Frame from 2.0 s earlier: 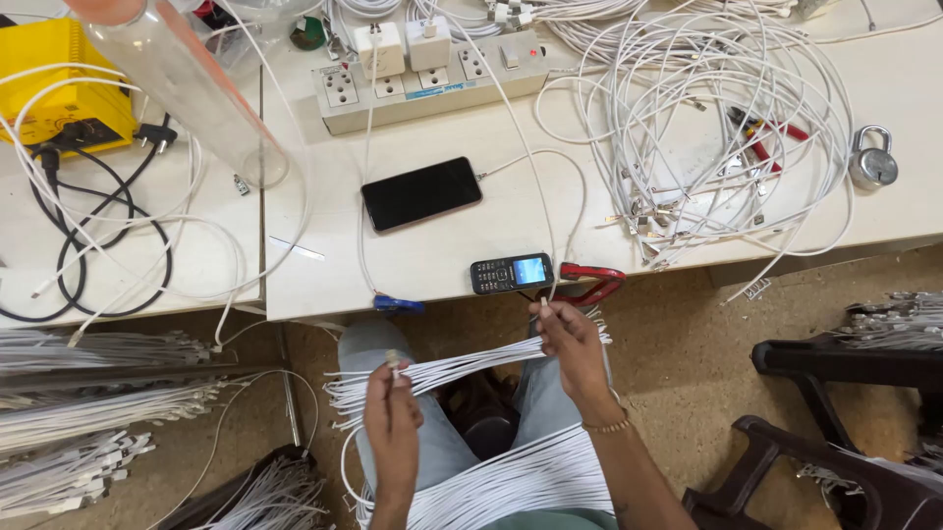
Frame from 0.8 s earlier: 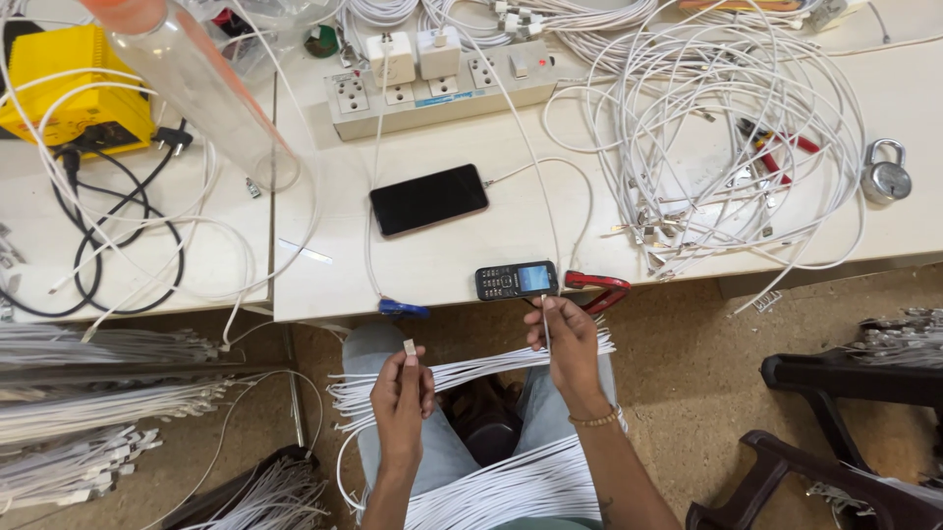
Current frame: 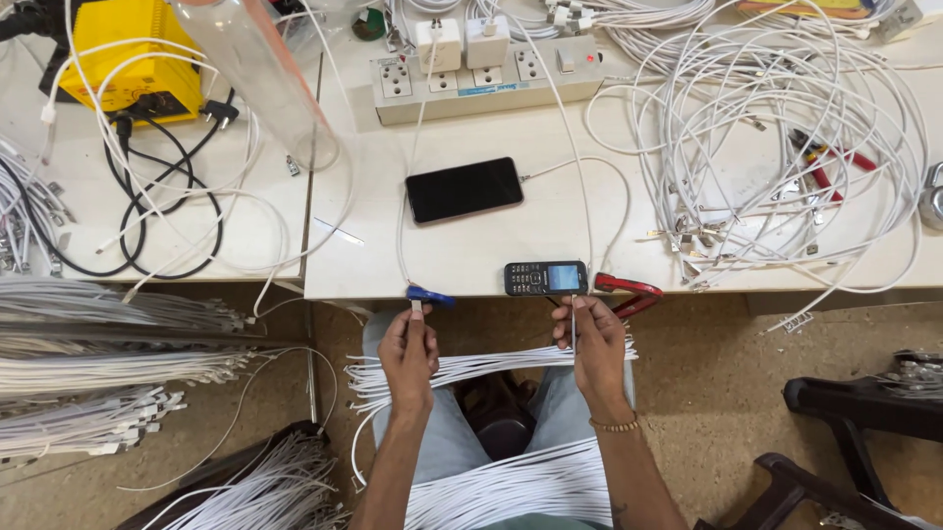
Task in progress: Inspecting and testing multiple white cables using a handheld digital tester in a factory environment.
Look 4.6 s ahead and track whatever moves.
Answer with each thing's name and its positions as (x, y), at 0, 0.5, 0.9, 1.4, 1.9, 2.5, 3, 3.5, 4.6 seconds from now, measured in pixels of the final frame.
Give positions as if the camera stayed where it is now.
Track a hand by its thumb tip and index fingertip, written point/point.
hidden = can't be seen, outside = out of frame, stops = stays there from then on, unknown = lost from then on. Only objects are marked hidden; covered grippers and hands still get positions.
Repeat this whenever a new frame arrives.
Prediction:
white USB cable: (355, 453) (361, 448) (354, 448) (351, 446) (349, 453) (489, 455) hidden hidden hidden
white USB cable: hidden hidden hidden hidden hidden hidden hidden (496, 387) (440, 481)
left hand: (417, 316)/(431, 311) (416, 311)/(429, 309) (414, 304)/(425, 307) (416, 305)/(425, 306) (413, 308)/(424, 312) (368, 401)/(368, 396) (339, 427)/(310, 422) (492, 418)/(504, 421) unknown
right hand: (581, 302)/(566, 302) (582, 300)/(568, 302) (578, 297)/(562, 306) (577, 299)/(564, 307) (575, 301)/(561, 308) (657, 361)/(660, 357) (556, 369)/(546, 375) (557, 379)/(552, 389) (685, 341)/(677, 332)

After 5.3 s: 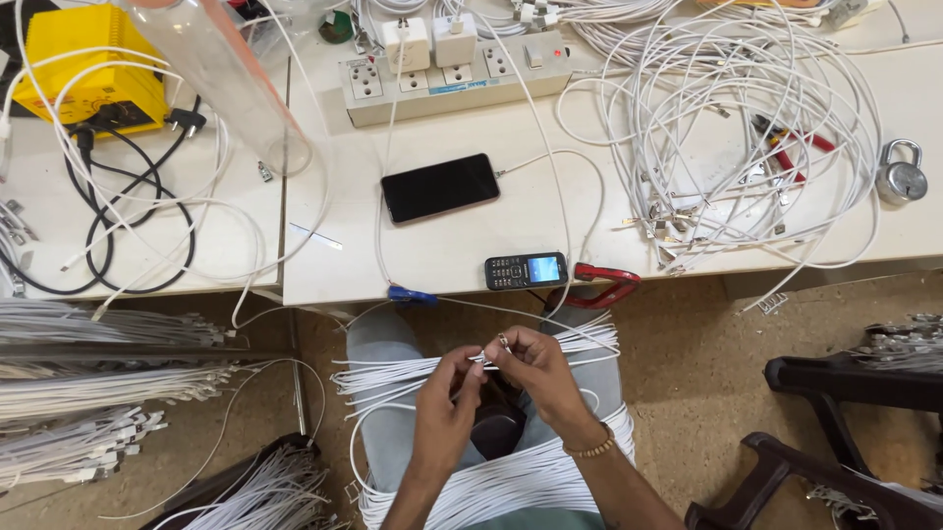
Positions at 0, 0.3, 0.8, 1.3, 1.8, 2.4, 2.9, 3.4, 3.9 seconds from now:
white USB cable: (355, 456) (355, 460) (352, 460) (351, 459) (347, 457) (397, 351) (347, 447) (344, 459) (297, 491)
left hand: (482, 371)/(482, 352) (479, 360)/(480, 348) (421, 343)/(442, 333) (407, 329)/(412, 329) (403, 315)/(405, 315) (400, 313)/(401, 314) (399, 313)/(403, 321) (400, 318)/(404, 331) (294, 480)/(264, 496)
right hand: (494, 352)/(491, 351) (504, 342)/(490, 345) (564, 305)/(551, 303) (560, 302)/(546, 303) (558, 295)/(545, 297) (555, 295)/(542, 301) (554, 296)/(541, 303) (553, 303)/(541, 312) (675, 371)/(690, 360)

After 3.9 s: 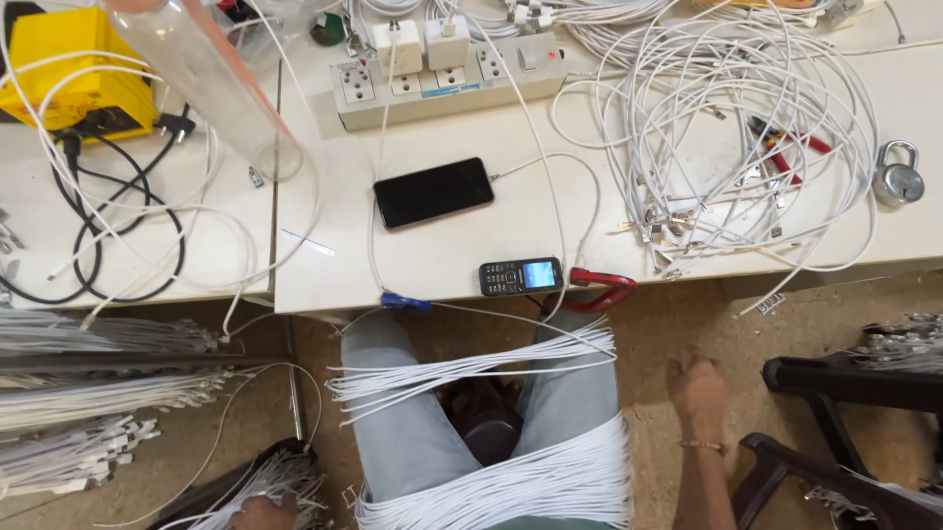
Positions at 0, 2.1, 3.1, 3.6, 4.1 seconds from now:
white USB cable: hidden (435, 486) (342, 469) stops
left hand: (292, 482)/(262, 498) (247, 471)/(254, 462) (406, 370)/(420, 363) (405, 370)/(418, 362) (405, 341)/(417, 331)
right hand: (672, 371)/(687, 359) (649, 333)/(651, 316) (551, 304)/(551, 303) (559, 301)/(546, 303) (562, 300)/(551, 305)

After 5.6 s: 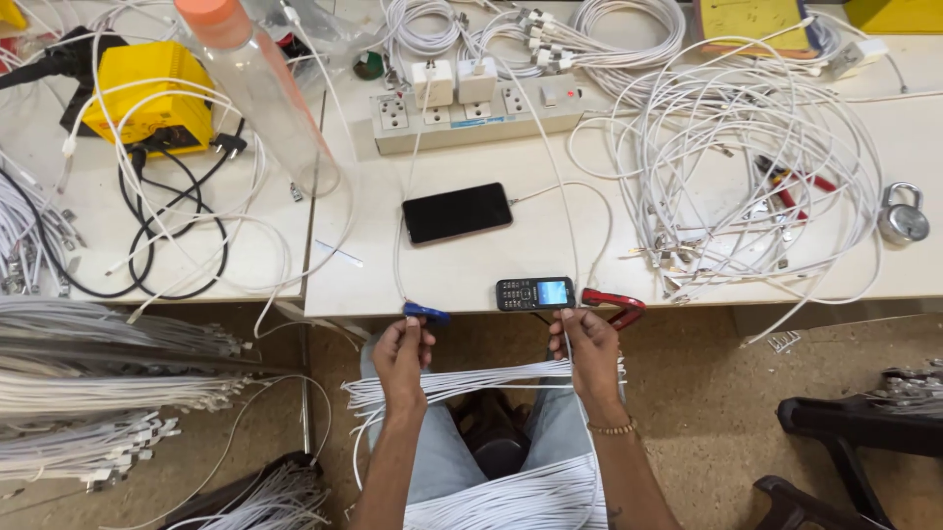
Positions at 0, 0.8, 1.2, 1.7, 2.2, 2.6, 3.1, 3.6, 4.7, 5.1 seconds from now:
white USB cable: (355, 459) (358, 455) (359, 458) (475, 511) hidden hidden hidden hidden hidden hidden
white USB cable: hidden hidden hidden hidden (498, 385) (521, 454) (463, 476) (454, 502) (371, 478) (371, 465)
left hand: (415, 320)/(425, 323) (411, 320)/(423, 329) (411, 326)/(424, 331) (321, 461)/(304, 472) (439, 430)/(433, 410) (374, 409)/(381, 413) (203, 501)/(225, 508) unknown
right hand: (567, 312)/(557, 317) (566, 313)/(555, 318) (566, 314)/(556, 320) (675, 408)/(697, 405) (552, 372)/(547, 380) (624, 440)/(616, 453) (687, 386)/(686, 385) (730, 373)/(717, 362) (569, 316)/(553, 317) (566, 312)/(551, 319)

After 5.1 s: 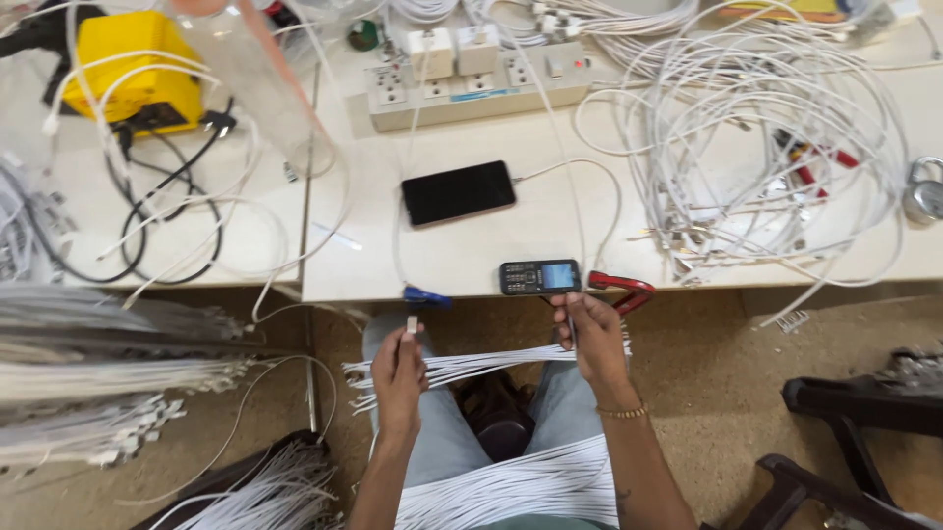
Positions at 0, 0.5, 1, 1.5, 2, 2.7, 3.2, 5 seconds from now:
white USB cable: (373, 449) (369, 449) (365, 454) (363, 456) (364, 456) (367, 453) (288, 470) hidden
left hand: (409, 337)/(423, 331) (421, 319)/(418, 311) (411, 313)/(430, 315) (407, 310)/(424, 310) (410, 307)/(426, 311) (409, 307)/(425, 317) (321, 464)/(300, 472) (193, 434)/(215, 422)
right hand: (571, 297)/(555, 304) (571, 296)/(556, 302) (569, 296)/(553, 302) (569, 297)/(552, 304) (569, 298)/(554, 305) (570, 310)/(557, 321) (680, 377)/(685, 380) (710, 348)/(710, 338)

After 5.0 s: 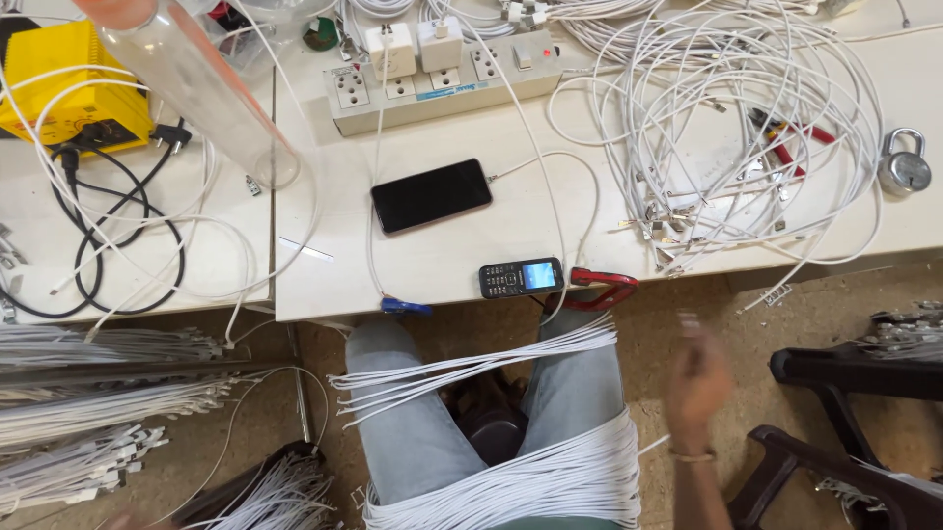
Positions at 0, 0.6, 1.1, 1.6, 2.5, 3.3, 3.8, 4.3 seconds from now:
white USB cable: (442, 501) (364, 481) (363, 487) (360, 468) (364, 456) (363, 478) stops
left hand: (168, 476)/(191, 460) (399, 378)/(412, 372) (394, 386)/(409, 382) (390, 342)/(405, 342) (391, 319)/(404, 321) (394, 322)/(406, 324) (393, 322)/(405, 324) (406, 375)/(410, 374)
right hand: (693, 340)/(693, 329) (554, 304)/(541, 303) (554, 302)/(549, 305) (553, 297)/(551, 300) (552, 298)/(551, 302) (556, 300)/(550, 304) (565, 301)/(550, 305) (564, 337)/(554, 338)

